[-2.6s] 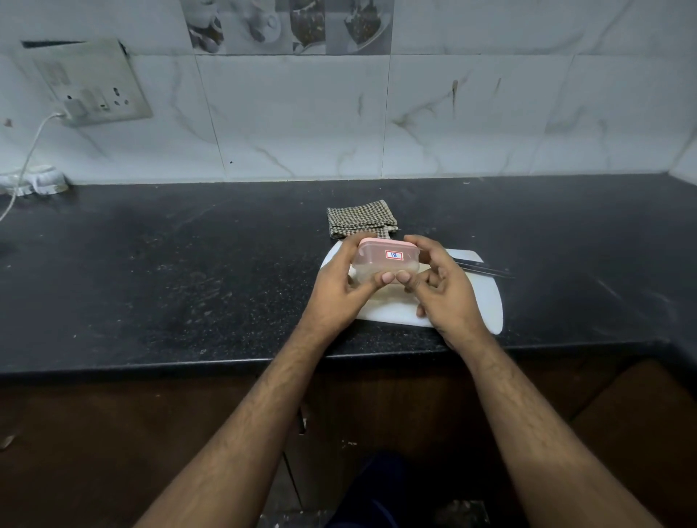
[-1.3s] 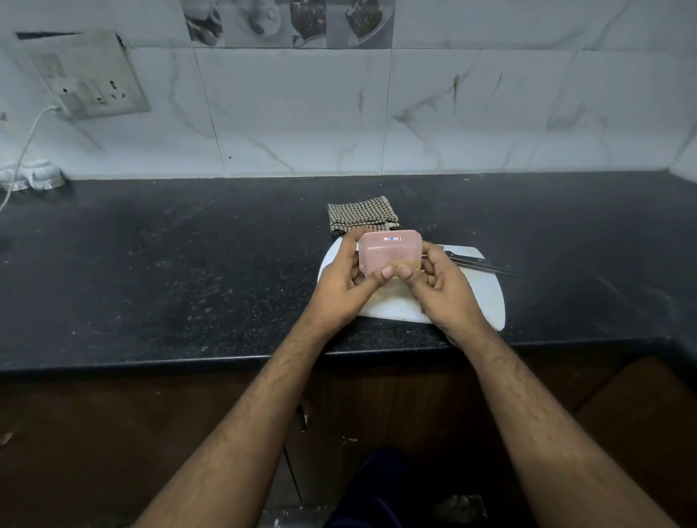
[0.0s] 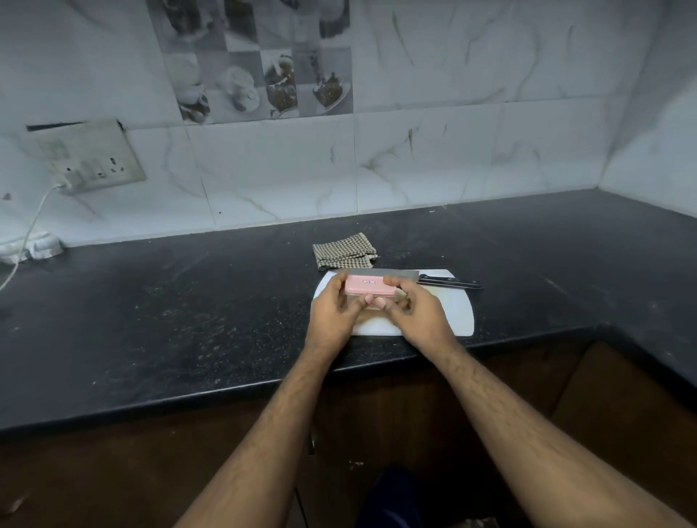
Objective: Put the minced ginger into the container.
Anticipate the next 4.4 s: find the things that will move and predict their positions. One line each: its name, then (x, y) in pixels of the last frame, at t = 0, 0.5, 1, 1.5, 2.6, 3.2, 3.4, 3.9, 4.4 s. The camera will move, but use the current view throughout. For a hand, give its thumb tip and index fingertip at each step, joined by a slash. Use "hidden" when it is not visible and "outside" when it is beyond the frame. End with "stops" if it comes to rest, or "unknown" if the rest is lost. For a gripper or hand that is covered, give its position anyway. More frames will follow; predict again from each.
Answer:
small clear container with pink lid: (369, 290) (364, 291) (388, 275) (383, 281) (417, 245) (419, 247) stops
black-handled kitchen knife: (405, 277) (405, 277) (405, 277) (405, 277) (405, 277) (405, 277) (405, 277) (405, 277) (426, 254)
left hand: (371, 295)/(352, 274) (359, 279)/(375, 275) (380, 267)/(377, 254) (376, 294)/(371, 267) (405, 256)/(409, 235) (409, 250)/(411, 240) (411, 249)/(413, 234) (388, 283)/(382, 266) (369, 278)/(373, 263)
right hand: (377, 298)/(384, 280) (368, 303)/(365, 267) (373, 286)/(391, 266) (395, 299)/(394, 264) (433, 241)/(430, 241) (438, 251)/(424, 240) (437, 252)/(426, 241) (437, 274)/(437, 265) (440, 281)/(436, 269)

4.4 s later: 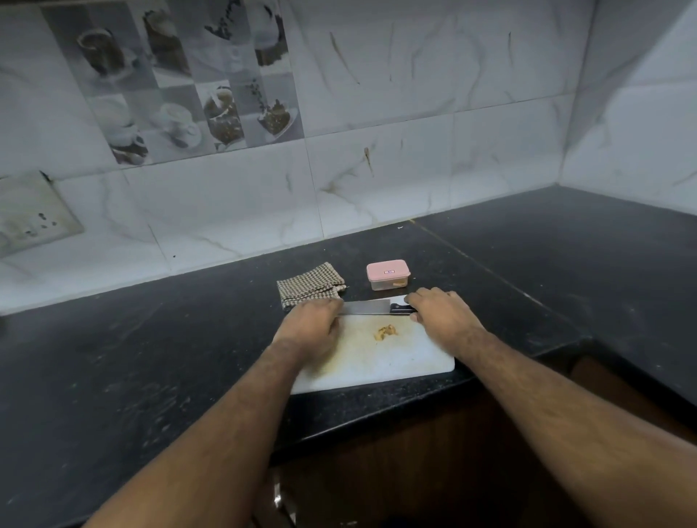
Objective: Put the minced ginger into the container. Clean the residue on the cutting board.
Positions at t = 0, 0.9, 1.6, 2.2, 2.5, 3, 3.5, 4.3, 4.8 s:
black-handled kitchen knife: (381, 307) (394, 267) (396, 265) (392, 266) (392, 266) (392, 266) (392, 266) (395, 259) (372, 303)
white plastic cutting board: (368, 343) (368, 343) (368, 343) (363, 338) (361, 337) (344, 356) (347, 358) (361, 351) (344, 369)
small pile of ginger scraps: (386, 332) (386, 332) (386, 332) (386, 331) (384, 332) (368, 337) (375, 334) (375, 334) (376, 349)
left hand: (336, 317)/(339, 299) (346, 279)/(346, 272) (356, 274)/(347, 255) (325, 329)/(310, 313) (314, 338)/(298, 332) (276, 376)/(270, 366) (284, 375)/(281, 358) (293, 366)/(297, 343) (279, 408)/(282, 367)
right hand: (412, 310)/(406, 297) (443, 278)/(419, 253) (431, 267)/(414, 239) (396, 316)/(400, 300) (403, 315)/(413, 307) (388, 317)/(387, 304) (421, 278)/(413, 257) (428, 270)/(420, 255) (396, 321)/(398, 294)

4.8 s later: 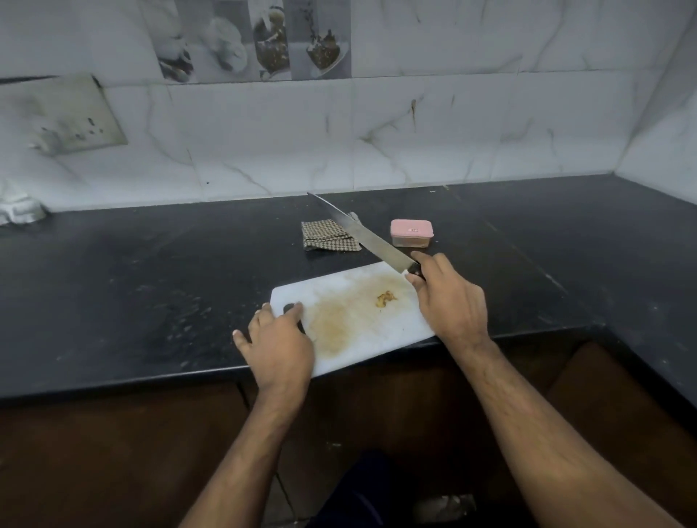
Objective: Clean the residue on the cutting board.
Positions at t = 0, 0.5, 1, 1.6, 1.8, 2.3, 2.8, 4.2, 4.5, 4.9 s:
black-handled kitchen knife: (390, 254) (354, 269) (326, 268) (323, 289) (323, 294) (266, 345) (61, 521) outside outside outside
white plastic cutting board: (352, 312) (332, 336) (318, 340) (325, 343) (331, 356) (268, 422) outside outside outside outside
small pile of ginger scraps: (386, 298) (362, 313) (349, 306) (346, 310) (351, 320) (275, 366) outside outside outside outside
left hand: (287, 332)/(295, 298) (264, 363)/(261, 339) (256, 362)/(248, 334) (252, 336)/(221, 363) (261, 359)/(270, 385) (179, 521)/(204, 510) outside outside outside outside
right hand: (410, 275)/(417, 249) (378, 291)/(383, 263) (353, 283)/(364, 279) (348, 292)/(358, 294) (352, 296)/(362, 294) (292, 333)/(308, 341) (125, 495)/(140, 479) outside outside outside

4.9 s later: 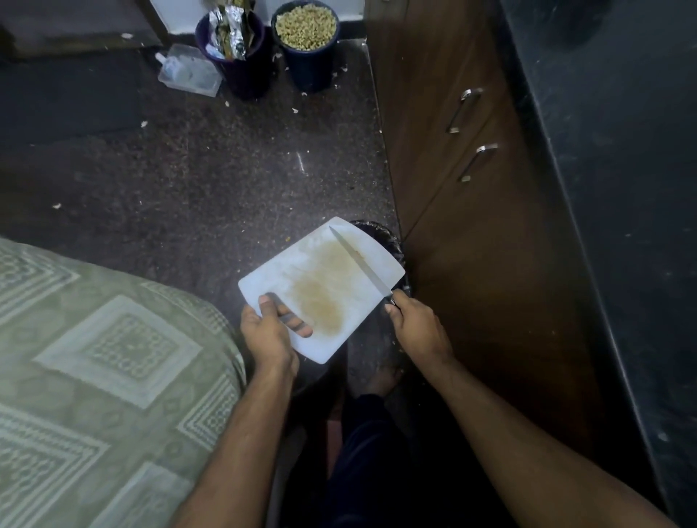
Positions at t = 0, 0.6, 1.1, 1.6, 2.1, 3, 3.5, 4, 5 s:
black-handled kitchen knife: (376, 280) (393, 264) (340, 299) (378, 273) (329, 302) (358, 297) (370, 275) (393, 239) outside
white plastic cutting board: (323, 286) (325, 279) (319, 281) (311, 293) (307, 281) (277, 288) (245, 301) (285, 269) outside
small pile of ginger scraps: (366, 263) (383, 259) hidden hidden hidden hidden hidden hidden hidden
left hand: (262, 296)/(274, 301) (280, 282)/(289, 287) (266, 285)/(277, 292) (254, 291)/(270, 300) (234, 283)/(253, 294) (141, 301)/(186, 311) (101, 327)/(156, 324) (108, 307)/(161, 330) outside
right hand: (389, 304)/(392, 302) (407, 292)/(404, 282) (370, 332)/(361, 310) (397, 301)/(390, 280) (377, 336)/(349, 310) (410, 350)/(390, 312) (411, 328)/(396, 291) (441, 296)/(432, 247) outside

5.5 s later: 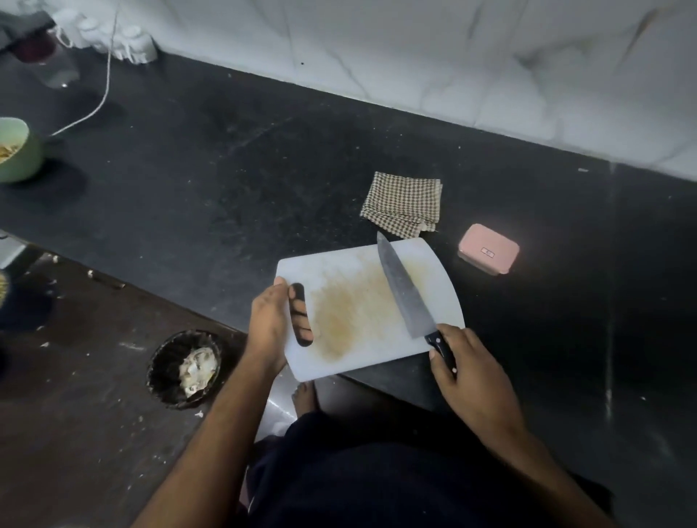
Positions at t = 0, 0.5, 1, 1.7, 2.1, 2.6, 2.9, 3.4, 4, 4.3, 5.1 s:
black-handled kitchen knife: (415, 314) (449, 329) (437, 311) (411, 306) (429, 287) (447, 276) (485, 250) (507, 255) (479, 235) (477, 237) (472, 239)
white plastic cutting board: (367, 305) (398, 316) (405, 318) stops
left hand: (282, 276)/(297, 299) (336, 263)/(337, 284) (350, 260)/(326, 263) (345, 253)/(343, 255) (355, 246)/(354, 250) (362, 227)/(367, 230) (402, 208)/(405, 202) (428, 209)/(435, 206) (398, 220)/(402, 215) (421, 223)/(421, 217) (419, 203)/(427, 211)
right hand: (433, 351)/(437, 326) (462, 370)/(469, 354) (447, 355)/(453, 337) (446, 328)/(443, 310) (469, 302)/(467, 284) (487, 296)/(485, 275) (527, 270)/(524, 251) (547, 276)/(544, 260) (488, 251)/(485, 231) (474, 240)/(483, 220) (477, 217)/(486, 222)

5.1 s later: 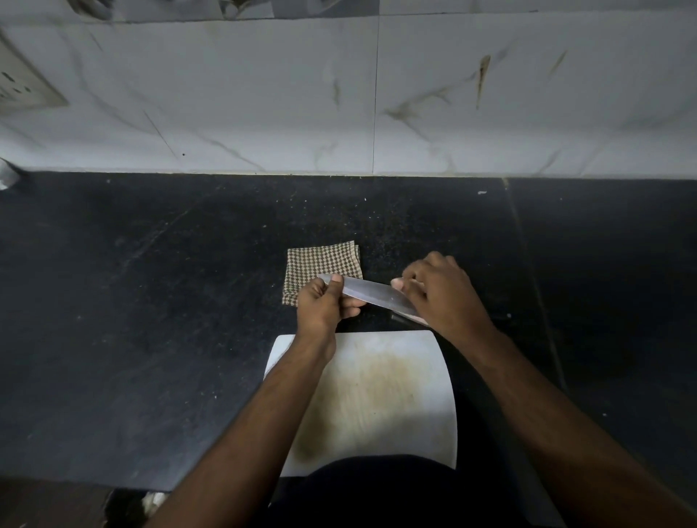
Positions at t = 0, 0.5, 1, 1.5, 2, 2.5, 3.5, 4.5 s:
black-handled kitchen knife: (399, 302) (421, 302) (423, 301) stops
white plastic cutting board: (363, 397) (363, 397) (363, 397) (363, 397) (363, 397) (365, 403) (290, 401) (275, 399)
checkered cloth: (321, 269) (321, 269) (321, 269) (321, 269) (321, 269) (325, 268) (260, 385) (221, 393)
left hand: (336, 278)/(347, 282) (343, 277)/(352, 283) (353, 287)/(364, 292) (345, 286)/(359, 295) (275, 314)/(286, 318) (286, 357)/(269, 344) (192, 399)/(178, 406) (177, 399)/(174, 402)
right hand: (395, 282)/(406, 280) (438, 304)/(446, 286) (446, 299)/(447, 285) (441, 300)/(444, 280) (323, 319)/(324, 321) (299, 299)/(295, 272) (256, 432)/(236, 409) (234, 401)/(178, 396)

